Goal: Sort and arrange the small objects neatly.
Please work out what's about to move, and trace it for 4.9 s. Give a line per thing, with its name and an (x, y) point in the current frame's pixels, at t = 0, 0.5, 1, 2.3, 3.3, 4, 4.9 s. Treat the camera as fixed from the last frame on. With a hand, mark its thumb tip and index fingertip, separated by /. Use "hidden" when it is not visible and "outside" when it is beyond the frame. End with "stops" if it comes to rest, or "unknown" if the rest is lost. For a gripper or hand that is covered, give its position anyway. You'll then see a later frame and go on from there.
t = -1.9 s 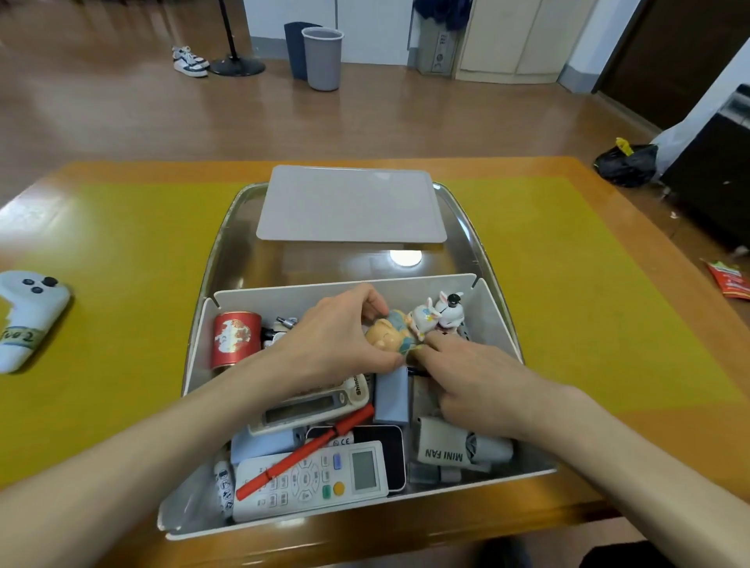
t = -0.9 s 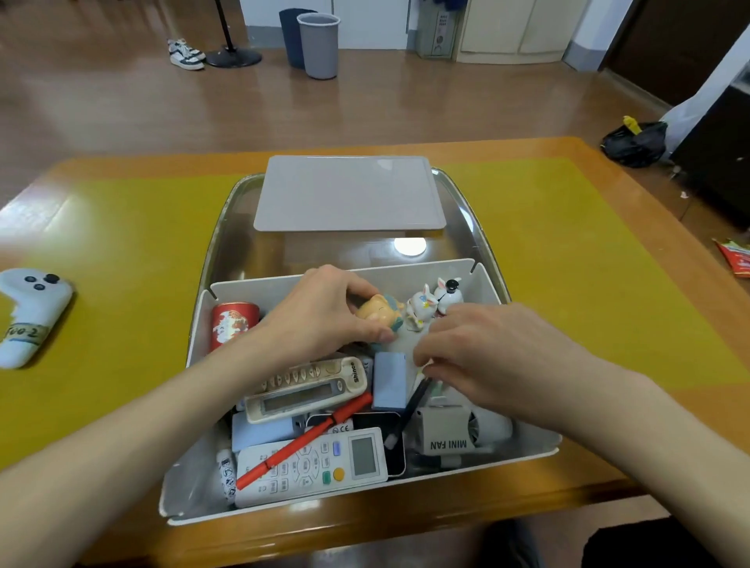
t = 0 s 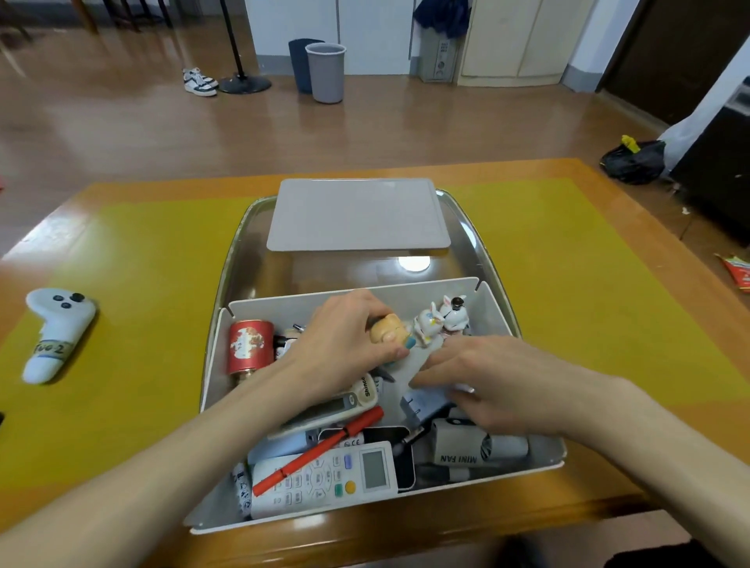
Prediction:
orange and teal figurine: (391, 333) (411, 354) hidden hidden hidden (408, 353) (408, 353)
light blue charger: (427, 403) (488, 344) (524, 301) (545, 300) (562, 296) (539, 290) (551, 286)
black and gold battery: hidden (450, 373) (450, 373) hidden hidden (315, 339) hidden
left hand: (410, 348)/(398, 329) (419, 368)/(422, 341) (440, 363)/(452, 341) (453, 363)/(477, 368) (455, 352)/(458, 364) (330, 359)/(340, 342) (471, 368)/(470, 354)
right hand: (448, 391)/(402, 378) (494, 357)/(478, 333) (524, 297)/(526, 301) (543, 293)/(564, 308) (559, 287)/(572, 303) (531, 282)/(545, 298) (546, 279)/(558, 293)

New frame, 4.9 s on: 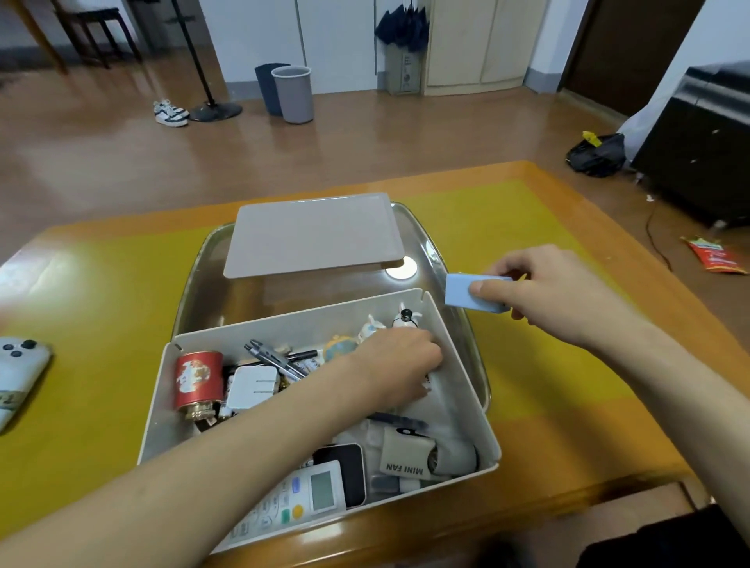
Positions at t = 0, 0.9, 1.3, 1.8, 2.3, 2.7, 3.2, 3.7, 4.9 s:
orange and teal figurine: (340, 348) (340, 348) (340, 348) (340, 348) (340, 348) (340, 348) (340, 348) (340, 348) (367, 373)
light blue charger: (477, 293) (434, 305) (474, 297) (473, 293) (410, 358) (400, 367) (405, 362) (405, 362) (396, 361)
black and gold battery: (385, 358) (385, 358) (395, 348) (408, 335) (287, 355) hidden hidden hidden hidden
left hand: (422, 378)/(422, 363) (352, 366)/(364, 357) (395, 348)/(395, 362) (411, 343)/(405, 334) (294, 353)/(294, 350) (308, 347)/(304, 343) (350, 334)/(373, 313) (382, 327)/(377, 325) (360, 375)/(342, 378)
right hand: (473, 287)/(486, 298) (442, 317)/(431, 303) (478, 294)/(479, 294) (478, 289)/(480, 290) (411, 369)/(404, 346) (403, 383)/(399, 354) (414, 326)/(416, 315) (405, 313)/(401, 307) (422, 374)/(409, 376)

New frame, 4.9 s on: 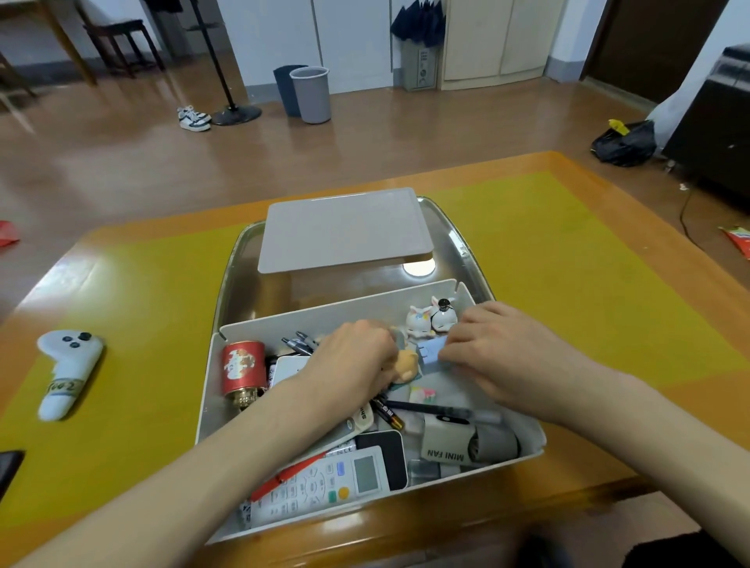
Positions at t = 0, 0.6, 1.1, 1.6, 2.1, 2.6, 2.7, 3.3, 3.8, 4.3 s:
light blue charger: hidden hidden hidden hidden hidden hidden hidden (289, 446) (263, 379) (437, 328)
beige remote control: (340, 431) (340, 431) (340, 431) (340, 431) (317, 430) (325, 444) (332, 439) (376, 438) (322, 477) (322, 477)
left hand: (397, 364)/(379, 367) (399, 368)/(392, 358) (413, 316)/(405, 311) (432, 306)/(420, 297) (315, 428)/(304, 394) (305, 474)/(324, 417) (303, 470)/(322, 400) (293, 472)/(295, 434) (267, 393)/(257, 368) (440, 338)/(433, 315)
right hand: (460, 362)/(445, 365) (445, 350)/(443, 333) (462, 313)/(465, 299) (446, 298)/(439, 296) (382, 353)/(386, 353) (341, 476)/(320, 425) (346, 460)/(335, 429) (385, 446)/(371, 431) (363, 388)/(373, 385) (466, 333)/(459, 301)

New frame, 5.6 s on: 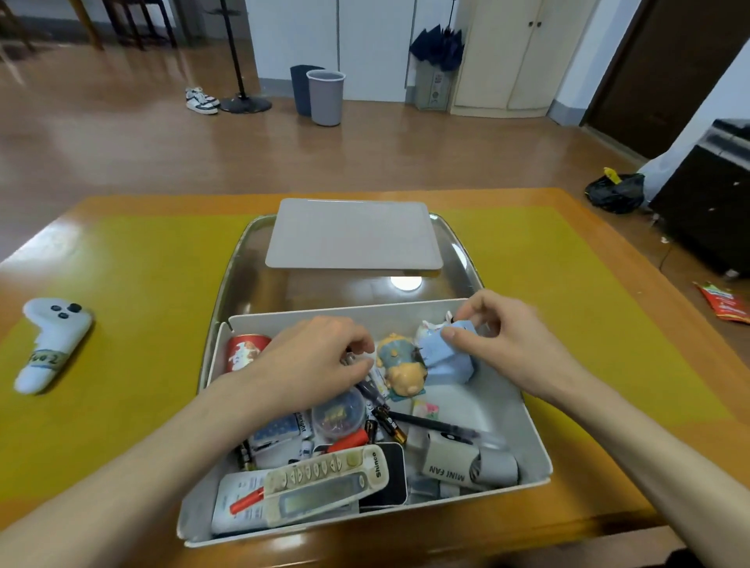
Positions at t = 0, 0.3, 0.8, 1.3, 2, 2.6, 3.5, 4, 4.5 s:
white charger: (300, 375) (300, 375) (300, 375) (300, 375) (300, 375) (301, 377) (303, 380) (320, 362) (439, 370)
beige remote control: (325, 484) (325, 484) (325, 484) (325, 484) (325, 484) (325, 484) (346, 483) stops
left hand: (374, 355)/(372, 353) (371, 355)/(368, 355) (398, 371)/(392, 355) (412, 374)/(394, 357) (338, 405)/(356, 361) (341, 433)/(359, 382) (296, 405)/(309, 363) (330, 392)/(322, 347) (417, 406)/(424, 349)
right hand: (446, 331)/(459, 327) (451, 341)/(468, 344) (453, 361)/(461, 336) (453, 364)/(455, 338) (451, 376)/(448, 351) (461, 482)/(448, 426) (373, 500)/(338, 449) (413, 377)/(414, 379) (449, 368)/(451, 366)

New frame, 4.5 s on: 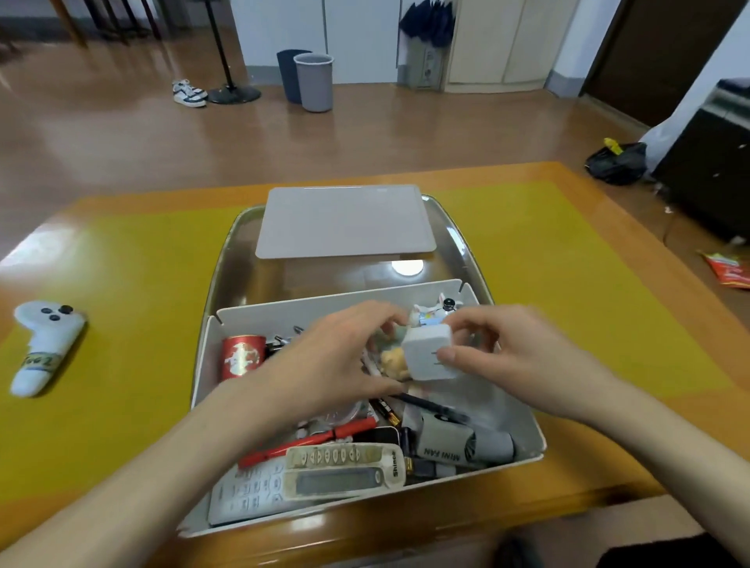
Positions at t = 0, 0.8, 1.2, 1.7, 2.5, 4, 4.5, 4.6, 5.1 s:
white charger: (429, 353) (445, 369) stops
red canister with gold top: (243, 357) (243, 357) (251, 367) (259, 376) (332, 343) (332, 349) (356, 343) (357, 344) (363, 336)
clear round tub of pins: (340, 413) (340, 413) (340, 413) (340, 413) (340, 413) (480, 381) (470, 401) (476, 395) (484, 370)
left hand: (407, 389)/(412, 332) (370, 370)/(367, 352) (322, 356)/(317, 320) (266, 412)/(294, 334) (345, 386)/(346, 287) (347, 308)/(352, 330) (384, 313)/(371, 322) (385, 319)/(374, 324) (417, 403)/(413, 397)
right hand: (438, 350)/(441, 348) (470, 378)/(478, 368) (466, 373)/(478, 369) (463, 334)/(450, 316) (465, 380)/(447, 303) (489, 422)/(458, 359) (454, 429)/(477, 386) (462, 425)/(479, 378) (487, 403)/(476, 345)

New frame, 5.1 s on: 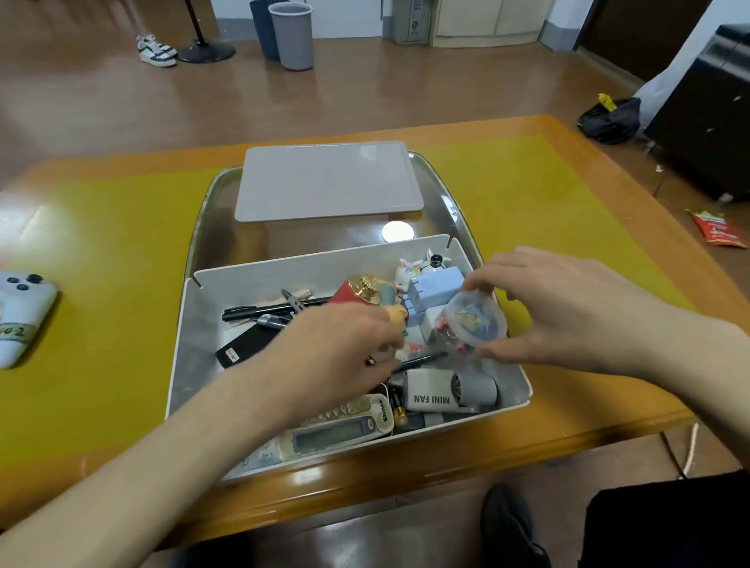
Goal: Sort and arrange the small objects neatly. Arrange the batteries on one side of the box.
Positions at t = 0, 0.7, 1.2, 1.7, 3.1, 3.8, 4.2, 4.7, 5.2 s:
clear round tub of pins: (471, 321) (468, 319) (465, 322) (464, 350) hidden (453, 363) stops
mini fan: (450, 390) (450, 390) (446, 387) (274, 312) hidden (276, 336) stops
beige remote control: (336, 429) (336, 429) (336, 429) (336, 429) (296, 344) (328, 361) (334, 356) (343, 349) (343, 349)
white remote control: (257, 458) (257, 458) (257, 458) (257, 458) (257, 458) (286, 436) (355, 350) (514, 280) (520, 270)
left hand: (404, 357)/(400, 352) (295, 341)/(290, 340) (440, 407)/(429, 373) (261, 341)/(254, 312) (299, 368)/(293, 348) (284, 443)/(268, 409) (379, 368)/(370, 346) (447, 411)/(444, 401) (427, 418)/(416, 404)
right hand: (473, 352)/(463, 297) (470, 351)/(460, 294) (474, 352)/(457, 298) (477, 378)/(444, 331) (318, 367)/(310, 331) (365, 322)/(370, 306) (379, 341)/(373, 334) (535, 270)/(535, 283) (540, 257)/(535, 272)

